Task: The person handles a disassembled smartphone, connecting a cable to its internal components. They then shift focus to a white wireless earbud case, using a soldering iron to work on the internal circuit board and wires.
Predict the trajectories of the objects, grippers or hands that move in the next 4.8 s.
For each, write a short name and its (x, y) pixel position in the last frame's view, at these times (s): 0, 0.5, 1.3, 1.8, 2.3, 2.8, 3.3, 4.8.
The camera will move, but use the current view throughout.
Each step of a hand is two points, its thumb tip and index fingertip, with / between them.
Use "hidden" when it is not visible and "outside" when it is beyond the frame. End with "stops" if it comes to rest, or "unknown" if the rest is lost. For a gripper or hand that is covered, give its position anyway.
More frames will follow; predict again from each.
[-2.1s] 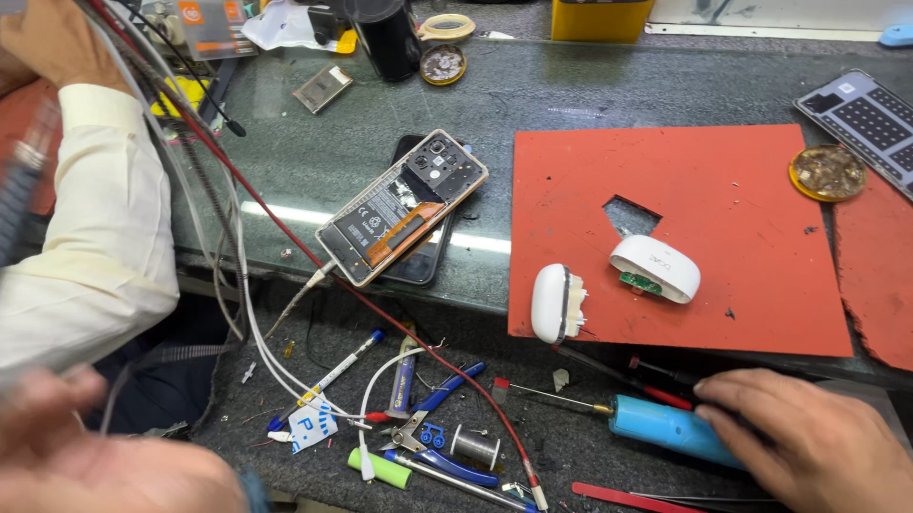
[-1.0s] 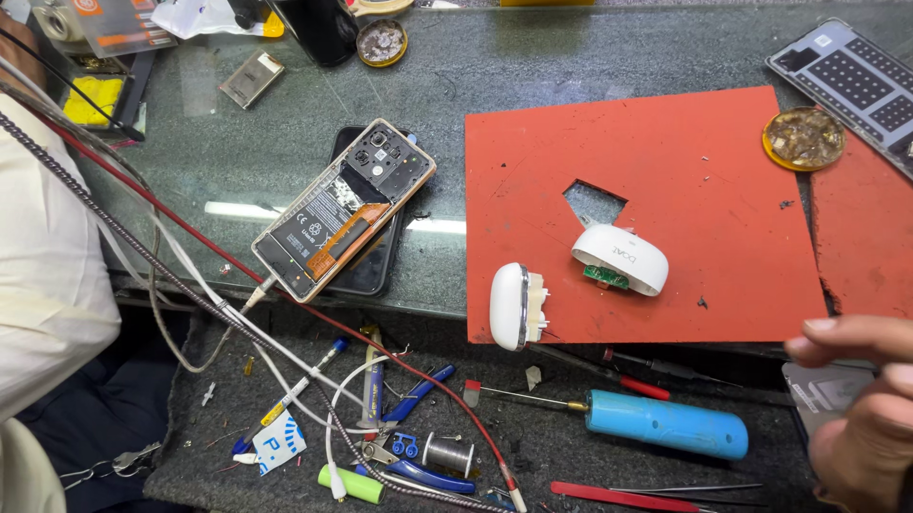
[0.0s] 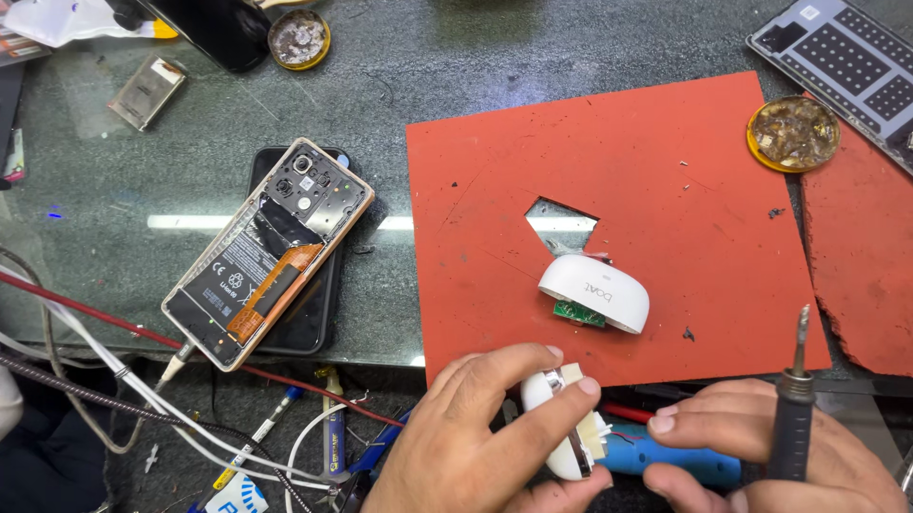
black soldering iron: (792, 420) (746, 444) (835, 419) (803, 394) (757, 417) (760, 449) (631, 373) (613, 440)
white earbud case lid with inner tray: (566, 423) (570, 431) (554, 429) (542, 389) (544, 389) (478, 377) (474, 366) (487, 369)
small green circuit board: (579, 313) (579, 313) (579, 313) (579, 313) (579, 313) (579, 313) (574, 314) (544, 397)
left hand: (600, 487)/(589, 394) (611, 498)/(605, 418) (595, 495)/(579, 402) (604, 446)/(523, 343) (591, 440)/(530, 351) (537, 442)/(462, 342) (520, 442)/(445, 340) (524, 447)/(463, 346)
right hand: (652, 468)/(716, 471) (650, 476)/(726, 503) (714, 489)/(747, 470) (765, 405)/(798, 393) (743, 440)/(791, 418) (659, 419)/(682, 419) (607, 363)/(591, 349) (545, 425)/(570, 430)

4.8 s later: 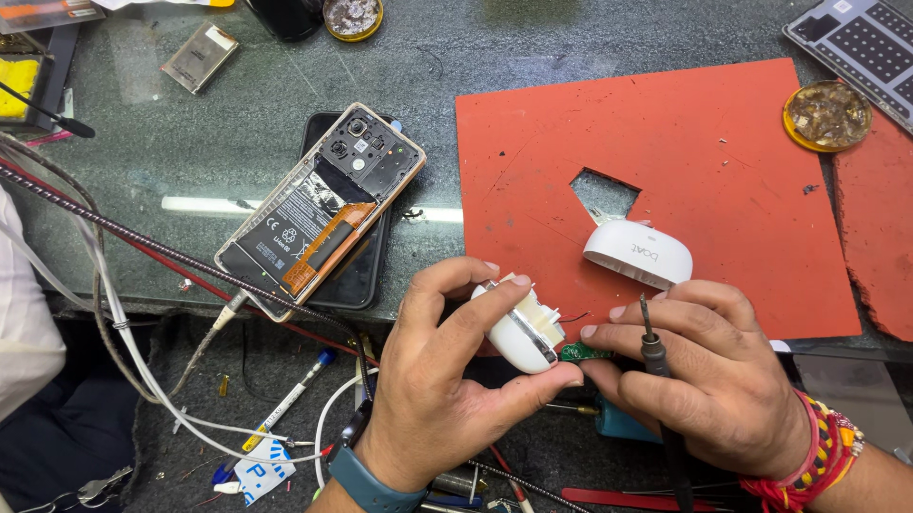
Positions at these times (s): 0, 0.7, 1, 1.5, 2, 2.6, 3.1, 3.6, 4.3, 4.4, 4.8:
black soldering iron: (659, 382) (680, 374) (681, 376) (681, 375) (679, 370) (675, 371) (675, 369) (676, 357) (709, 370) (750, 374) (818, 387)
white earbud case lid with inner tray: (524, 328) (535, 332) (548, 320) (513, 382) (547, 404) (572, 404) (578, 409) (579, 408) (568, 397) (571, 394) (574, 378)
small green circuit board: (582, 352) (589, 348) (593, 347) (590, 347) (591, 345) (593, 346) (595, 345) (584, 340) (582, 328) (584, 327) (587, 319)
left hand: (574, 385)/(520, 286) (562, 387)/(561, 303) (571, 371)/(576, 302) (563, 397)/(520, 347) (601, 409)/(561, 373) (600, 389)/(582, 364) (598, 390)/(588, 367) (605, 384)/(590, 365) (607, 392)/(588, 356) (611, 396)/(590, 349) (611, 388)/(592, 331)
right hand: (588, 372)/(619, 371) (592, 370)/(646, 366) (595, 365)/(647, 363) (591, 366)/(645, 361) (592, 364)/(648, 362) (596, 366)/(643, 360) (604, 359)/(637, 360) (598, 363)/(641, 357) (624, 377)/(671, 368) (655, 386)/(708, 376) (792, 387)/(749, 359)

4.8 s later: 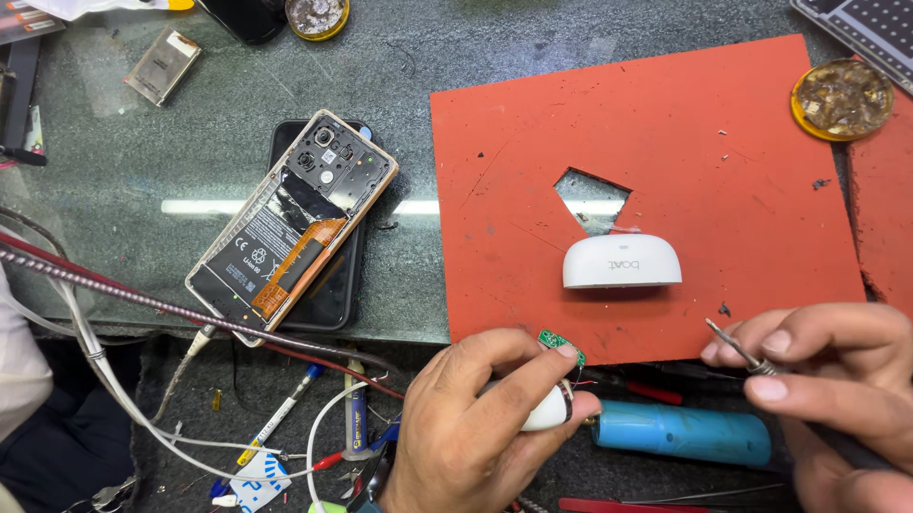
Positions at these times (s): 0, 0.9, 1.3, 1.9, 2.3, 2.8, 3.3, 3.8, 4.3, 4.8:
black soldering iron: (813, 416) (718, 424) (714, 431) (712, 427) (715, 418) stops
small green circuit board: (561, 345) (578, 360) stops
right hand: (785, 417)/(738, 382) (695, 429)/(708, 419) (686, 449)/(702, 426) (684, 437)/(706, 422) (688, 419)/(714, 404) (689, 418)/(714, 407) (690, 419)/(710, 404) (691, 422)/(714, 404) stops

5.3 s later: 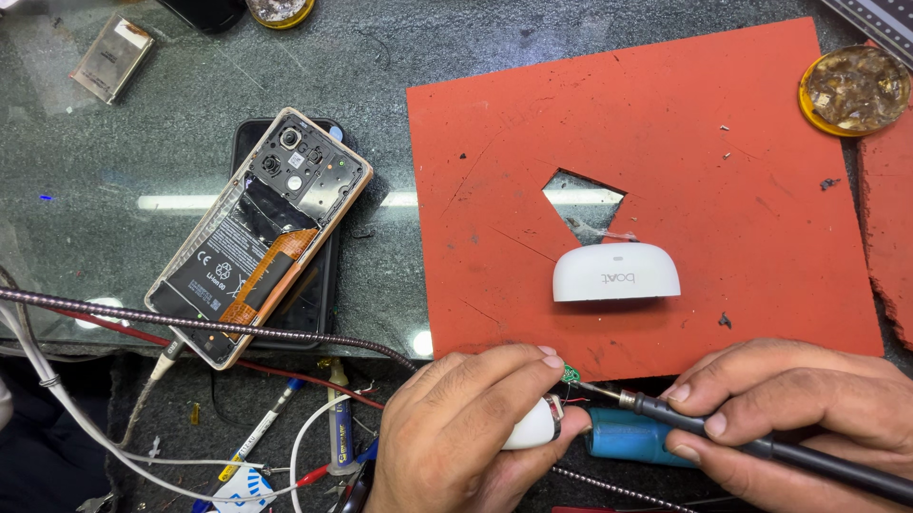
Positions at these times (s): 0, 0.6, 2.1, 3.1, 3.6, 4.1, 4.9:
black soldering iron: (718, 432) (719, 428) (715, 431) (730, 421) (716, 431) (723, 429) (768, 391)
right hand: (691, 439)/(716, 425) (689, 438)/(720, 424) (689, 440)/(717, 425) (703, 433)/(737, 407) (687, 438)/(720, 424) (696, 438)/(726, 421) (708, 425)/(715, 398)

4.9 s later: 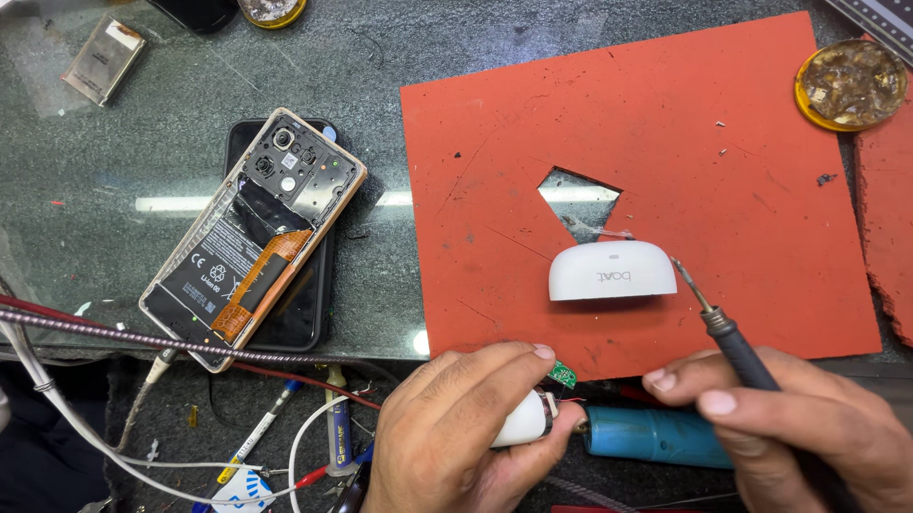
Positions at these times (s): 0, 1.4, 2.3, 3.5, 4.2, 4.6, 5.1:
black soldering iron: (763, 388) (668, 394) (676, 396) (662, 417) (669, 423) (668, 425) (745, 409)
white earbud case lid with inner tray: (526, 420) (502, 405) (503, 399) stops
small green circuit board: (562, 375) (546, 367) (550, 380) (543, 375) stops
left hand: (574, 415)/(546, 355) (570, 419)/(577, 389) (567, 428)/(560, 403) stops
right hand: (703, 423)/(710, 395) (593, 411)/(637, 410) (588, 404)/(649, 405) (575, 408)/(625, 414) (583, 398)/(627, 421) (576, 402)/(625, 411) (718, 457)/(696, 424)

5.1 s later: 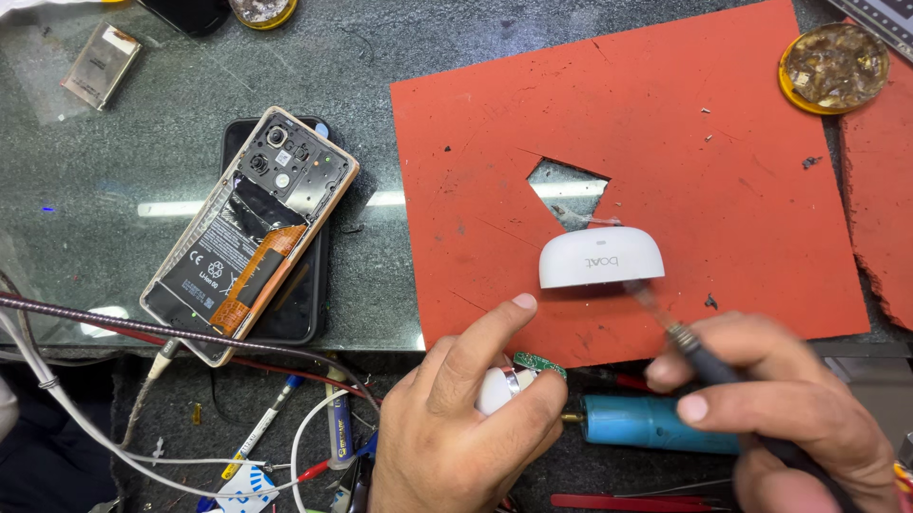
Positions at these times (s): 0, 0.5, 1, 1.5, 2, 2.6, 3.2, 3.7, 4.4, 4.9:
black soldering iron: (735, 392) (676, 408) (630, 394) (627, 393) (686, 420) (713, 433) (696, 435) stops
right hand: (709, 441)/(687, 409) (630, 421)/(638, 389) (579, 381)/(597, 366) (578, 382)/(593, 368) (633, 469)/(635, 412) (676, 445)/(693, 439) (684, 457)/(682, 444) (682, 460)/(682, 447) (672, 454)/(677, 443) (672, 453)/(680, 445)

